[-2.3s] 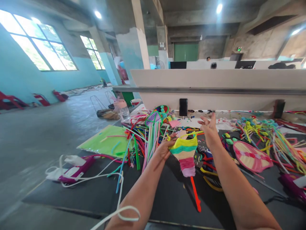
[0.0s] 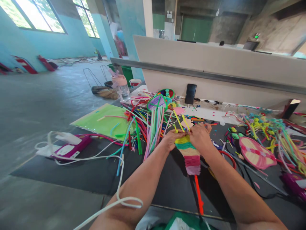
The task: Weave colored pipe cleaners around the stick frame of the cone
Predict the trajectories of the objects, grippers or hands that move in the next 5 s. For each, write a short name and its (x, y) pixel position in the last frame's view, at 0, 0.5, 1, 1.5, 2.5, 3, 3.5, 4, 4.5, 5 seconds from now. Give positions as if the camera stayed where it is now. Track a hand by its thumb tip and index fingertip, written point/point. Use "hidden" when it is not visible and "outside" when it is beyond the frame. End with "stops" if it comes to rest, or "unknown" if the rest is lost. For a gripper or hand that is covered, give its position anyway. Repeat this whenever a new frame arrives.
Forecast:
striped woven pipe cleaner cone with orange handle: (191, 155) (191, 155) (189, 155) (191, 153) (192, 155) (193, 156) (192, 149) stops
yellow pipe cleaner: (185, 123) (184, 123) (180, 126) (177, 132) (189, 126) (191, 124) (196, 120) (199, 120) (199, 120) (199, 123)
left hand: (186, 135)/(184, 132) (186, 135)/(185, 132) (186, 136)/(185, 133) (185, 134)/(184, 131) (185, 134)/(184, 132) (185, 139)/(186, 138) (184, 129)/(180, 122) (188, 132)/(188, 129) (188, 131)/(189, 128) (187, 131)/(186, 129)
right hand: (190, 132)/(191, 134) (191, 132)/(189, 134) (189, 133)/(187, 135) (188, 134)/(187, 136) (188, 134)/(188, 137) (193, 133)/(192, 136) (193, 128)/(194, 130) (195, 127)/(194, 127) (193, 126)/(193, 128) (195, 127)/(193, 130)

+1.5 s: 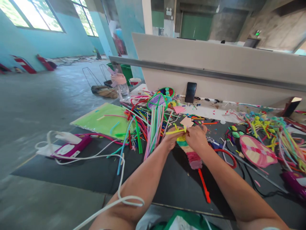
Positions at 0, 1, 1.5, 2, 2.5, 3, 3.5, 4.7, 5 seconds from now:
striped woven pipe cleaner cone with orange handle: (192, 152) (192, 154) (194, 155) (192, 147) (192, 147) (193, 149) (191, 149) (187, 145) (189, 147)
yellow pipe cleaner: (177, 131) (189, 125) (192, 123) (196, 118) (199, 119) (200, 119) (199, 122) (191, 118) (197, 117)
left hand: (185, 133)/(184, 130) (185, 132)/(184, 131) (185, 137)/(186, 137) (184, 128)/(180, 121) (188, 131)/(188, 128) (188, 130)/(189, 127) (188, 130)/(186, 128) (183, 127)/(184, 126) (185, 128)/(185, 126)
right hand: (188, 132)/(187, 134) (189, 133)/(188, 136) (193, 132)/(193, 134) (193, 126)/(194, 129) (195, 125)/(194, 125) (193, 125)/(193, 127) (195, 126)/(193, 128) (201, 119)/(199, 117) (197, 126)/(193, 116)

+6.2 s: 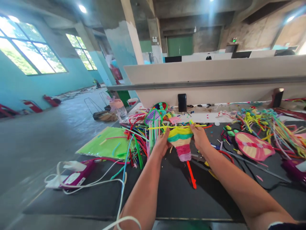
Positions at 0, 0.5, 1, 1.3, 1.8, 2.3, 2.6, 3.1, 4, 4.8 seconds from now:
striped woven pipe cleaner cone with orange handle: (182, 143) (193, 147) (190, 151) (189, 153) (189, 154) (190, 155) (192, 156) (197, 158) (197, 153) (195, 156)
yellow pipe cleaner: (197, 125) (209, 130) (204, 131) (202, 132) (201, 131) (201, 130) (198, 131) (198, 133) (193, 131) (194, 131)
left hand: (170, 129)/(174, 133) (191, 131)/(194, 126) (189, 135)/(191, 135) (190, 137)/(193, 134) (190, 137)/(192, 135) (191, 138)/(193, 136) (192, 140)/(195, 137) (194, 140)/(197, 138) (186, 135)/(188, 133) (190, 139)/(191, 138)
right hand: (190, 124)/(188, 127) (202, 127)/(198, 127) (198, 131)/(194, 132) (195, 132)/(191, 133) (197, 130)/(192, 133) (199, 131)/(198, 136) (199, 131)/(196, 135) (198, 132)/(198, 135) (197, 134)/(197, 132) (197, 135)/(197, 130)

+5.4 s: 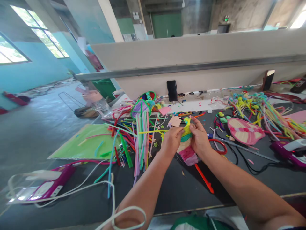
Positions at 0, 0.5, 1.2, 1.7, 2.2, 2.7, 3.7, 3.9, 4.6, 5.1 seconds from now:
striped woven pipe cleaner cone with orange handle: (187, 148) (187, 148) (188, 150) (187, 149) (186, 147) (187, 150) (185, 154) (185, 152) (185, 153) (184, 156)
yellow pipe cleaner: (187, 121) (185, 122) (180, 128) (183, 126) (181, 126) (182, 127) (179, 132) (179, 132) (166, 144) (165, 147)
left hand: (183, 131)/(185, 129) (183, 131)/(185, 130) (184, 133)/(186, 132) (183, 132)/(185, 131) (176, 128)/(178, 125) (183, 130)/(185, 130) (181, 128)/(180, 129) (182, 127)/(180, 129) (182, 130)/(179, 133) (185, 128)/(179, 128)
right hand: (190, 127)/(192, 119) (186, 125)/(187, 122) (186, 127)/(188, 128) (186, 126)/(186, 128) (186, 126)/(187, 127) (183, 129)/(183, 131) (182, 130)/(181, 134) (183, 130)/(181, 133) (183, 130)/(180, 134) (183, 132)/(181, 137)

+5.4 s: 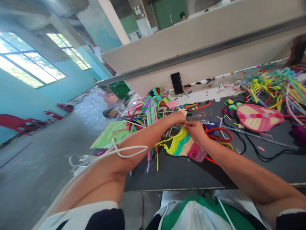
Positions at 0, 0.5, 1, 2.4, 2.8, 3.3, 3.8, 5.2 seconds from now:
striped woven pipe cleaner cone with orange handle: (186, 146) (190, 126) (183, 126) (183, 131) (185, 132) (185, 133) (182, 134) (184, 136)
yellow pipe cleaner: (168, 139) (166, 104) (162, 105) (165, 108) (167, 108) (166, 110) (165, 110) (163, 117)
right hand: (184, 125)/(183, 129) (199, 107)/(197, 107) (200, 106)/(195, 110) (189, 114)/(188, 111) (187, 116)/(187, 112) (189, 114)/(184, 111) (193, 113)/(184, 112) (185, 119)/(183, 114)

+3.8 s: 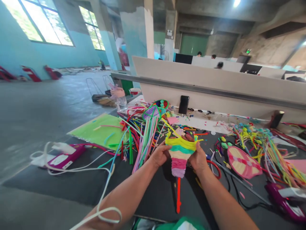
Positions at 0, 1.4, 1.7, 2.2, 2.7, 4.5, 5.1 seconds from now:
striped woven pipe cleaner cone with orange handle: (180, 157) (181, 159) (179, 157) (183, 180) (183, 182) (180, 175) (176, 175)
yellow pipe cleaner: (172, 128) (167, 134) (165, 131) (186, 148) (173, 159) (170, 144) (171, 142)
left hand: (172, 148)/(174, 137) (174, 144)/(174, 142) (171, 142)/(172, 139) (184, 160)/(185, 154) (184, 163)/(184, 158) (179, 148)/(176, 147) (178, 148)/(175, 146)
right hand: (197, 142)/(188, 137) (188, 144)/(186, 138) (211, 133)/(200, 131) (191, 153)/(189, 151) (188, 161)/(189, 160) (186, 154)/(182, 155) (181, 157)/(178, 157)

